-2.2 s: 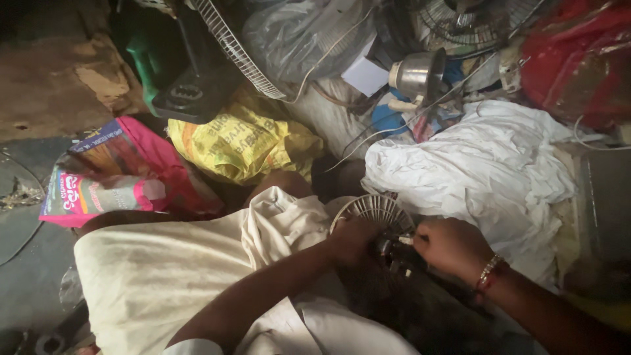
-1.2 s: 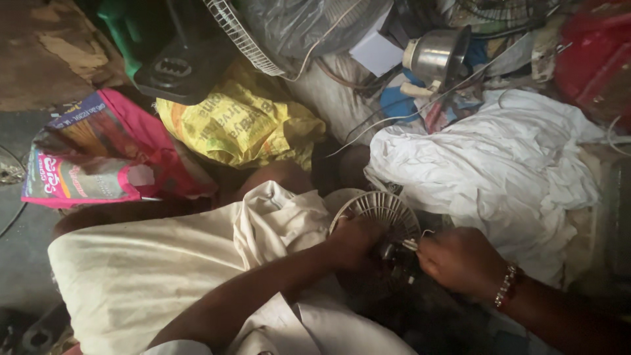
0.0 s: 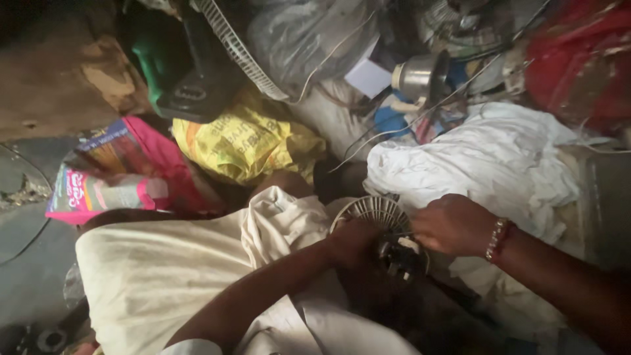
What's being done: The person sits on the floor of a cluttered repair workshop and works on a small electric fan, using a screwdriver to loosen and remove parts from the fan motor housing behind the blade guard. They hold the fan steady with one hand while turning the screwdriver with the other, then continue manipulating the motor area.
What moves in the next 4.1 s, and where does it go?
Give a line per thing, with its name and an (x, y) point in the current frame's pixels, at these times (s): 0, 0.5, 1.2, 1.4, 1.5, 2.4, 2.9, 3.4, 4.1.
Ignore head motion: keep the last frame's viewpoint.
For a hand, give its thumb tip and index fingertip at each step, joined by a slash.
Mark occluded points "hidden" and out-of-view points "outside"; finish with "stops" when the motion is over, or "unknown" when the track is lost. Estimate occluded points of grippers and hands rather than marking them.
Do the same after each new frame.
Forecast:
blue-handled screwdriver: (408, 234) (412, 233) (419, 245) (418, 247) (418, 249) (414, 257) (417, 262) (419, 262) (428, 263)
left hand: (378, 266)/(386, 239) (373, 267)/(375, 238) (375, 271)/(379, 226) (371, 261)/(379, 225) (369, 259)/(375, 229) (356, 224)/(371, 208) (364, 223)/(368, 219) (352, 221)/(352, 215) (350, 226)/(354, 217)
right hand: (421, 241)/(420, 233) (413, 241)/(411, 229) (417, 252)/(419, 242) (416, 254)/(418, 245) (414, 256)/(417, 247) (412, 261)/(418, 252) (415, 264)/(421, 256) (415, 266)/(420, 257) (425, 266)/(429, 259)

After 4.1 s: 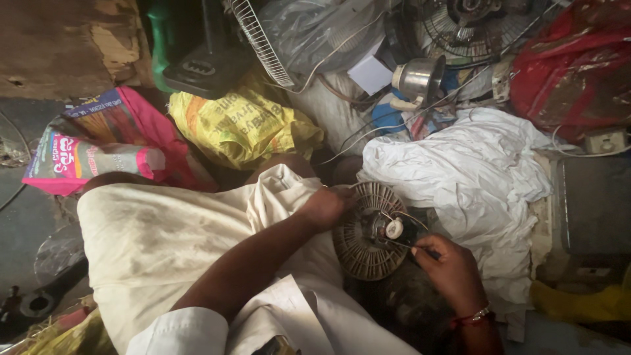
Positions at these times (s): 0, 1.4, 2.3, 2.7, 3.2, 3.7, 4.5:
blue-handled screwdriver: (418, 248) (415, 248) (414, 253) (414, 260) (415, 264) (415, 272) (414, 263)
left hand: (345, 213)/(349, 206) (346, 214)/(347, 207) (360, 227)/(371, 222) (361, 226)/(376, 220) (357, 229)/(365, 225) (362, 232)/(370, 227) (361, 231)/(374, 225)
right hand: (416, 251)/(419, 245) (412, 250)/(414, 242) (413, 254)/(418, 254) (414, 261)/(418, 262) (414, 265)/(418, 265) (413, 275)/(418, 269) (418, 280)/(427, 279)

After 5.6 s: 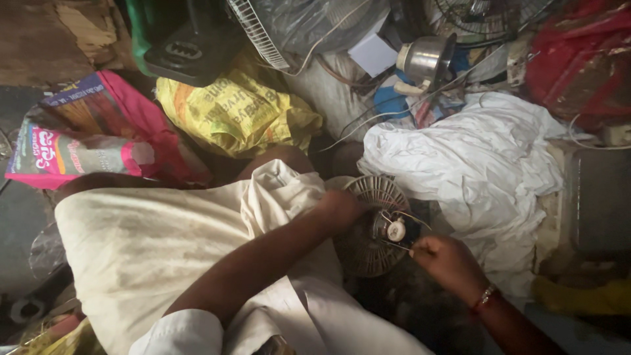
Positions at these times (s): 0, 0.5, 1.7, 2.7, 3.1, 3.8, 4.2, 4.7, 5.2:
small fan with white wire guard: (377, 226) (377, 229) (377, 229) (377, 229) (379, 224) (371, 218) (367, 217) stops
blue-handled screwdriver: (413, 249) (412, 255) (413, 259) (414, 256) (414, 243) (421, 229) (491, 163) (449, 215) (425, 245)
left hand: (358, 215)/(376, 209) (357, 219)/(372, 211) (360, 223)/(365, 219) (358, 223)/(360, 220) (359, 216)/(361, 211) (359, 208)/(365, 200) (355, 205)/(361, 197) (350, 207)/(351, 203) (357, 209)/(353, 207)
right hand: (414, 255)/(416, 252) (412, 262)/(416, 257) (416, 270)/(428, 270) (426, 272)/(424, 264) (428, 253)/(421, 246) (431, 241)/(432, 232) (474, 165)/(474, 153) (461, 231)/(455, 232) (431, 245)/(428, 248)

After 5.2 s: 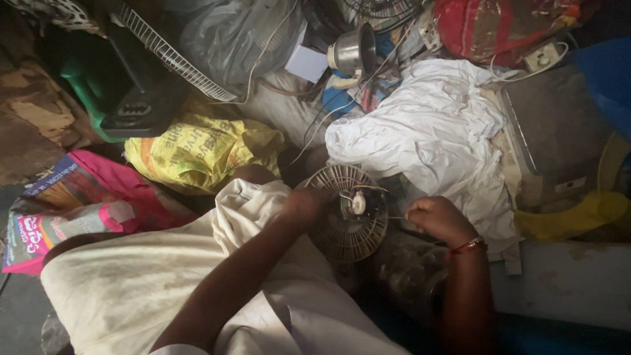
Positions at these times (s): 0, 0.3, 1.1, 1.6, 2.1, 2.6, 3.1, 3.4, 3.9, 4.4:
left hand: (334, 203)/(331, 203) (333, 205)/(328, 204) (328, 203)/(327, 200) (330, 204)/(329, 200) (332, 208)/(331, 202) (331, 209)/(337, 200) (334, 213)/(338, 206) (330, 213)/(344, 200) (328, 219)/(338, 205) (327, 215)/(342, 190)
right hand: (411, 216)/(410, 219) (412, 217)/(413, 223) (415, 216)/(412, 220) (412, 215)/(410, 220) (409, 217)/(412, 220) (408, 221)/(413, 224) (410, 224)/(420, 224) (409, 230)/(413, 226) (415, 237)/(417, 230) (407, 223)/(412, 215)

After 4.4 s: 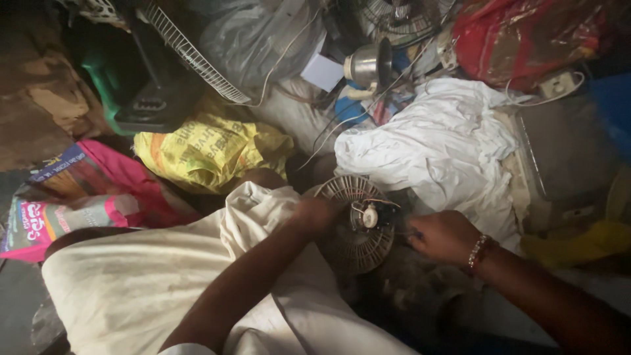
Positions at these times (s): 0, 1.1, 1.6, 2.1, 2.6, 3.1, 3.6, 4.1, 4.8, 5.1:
small fan with white wire guard: (355, 222) (352, 231) (353, 224) (354, 223) (354, 221) (354, 220) (350, 221) (348, 222) (346, 223) (342, 226)
blue-handled screwdriver: (411, 234) (406, 245) (403, 236) (429, 202) (401, 179) (406, 171) (414, 161) (398, 180) (400, 184) (410, 194)
left hand: (332, 225)/(349, 200) (327, 230)/(343, 213) (332, 221)/(349, 204) (336, 218)/(342, 209) (338, 214)/(339, 208) (338, 215)/(342, 206) (330, 214)/(331, 206) (328, 216)/(334, 200) (334, 206)/(333, 202) (328, 211)/(328, 206)
right hand: (412, 239)/(418, 232) (415, 257)/(419, 252) (418, 247)/(418, 242) (438, 209)/(434, 200) (402, 182)/(400, 176) (413, 173)/(410, 172) (418, 164)/(412, 162) (405, 182)/(399, 180) (409, 188)/(403, 186) (418, 201)/(412, 192)

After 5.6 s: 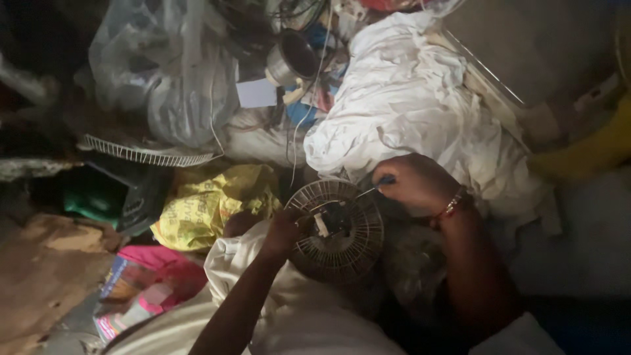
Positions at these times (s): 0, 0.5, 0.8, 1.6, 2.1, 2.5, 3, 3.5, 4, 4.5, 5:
blue-handled screwdriver: (377, 186) (372, 185) (373, 184) (371, 188) (368, 202) (368, 205) (367, 204) (356, 203) (356, 191) (363, 185) (365, 193)
left hand: (307, 219)/(309, 219) (302, 229)/(302, 218) (323, 249)/(303, 212) (329, 251)/(314, 216) (323, 271)/(313, 229) (325, 269)/(312, 227) (326, 270)/(314, 226) (327, 263)/(317, 220) (334, 248)/(319, 206) (342, 239)/(327, 204) (339, 244)/(331, 209)
right hand: (382, 190)/(379, 181) (376, 190)/(373, 181) (377, 187)/(373, 177) (377, 192)/(374, 182) (374, 208)/(370, 197) (371, 212)/(367, 201) (369, 212)/(367, 203) (358, 209)/(359, 202) (359, 189)/(371, 183) (369, 185)/(375, 178) (370, 194)/(378, 189)

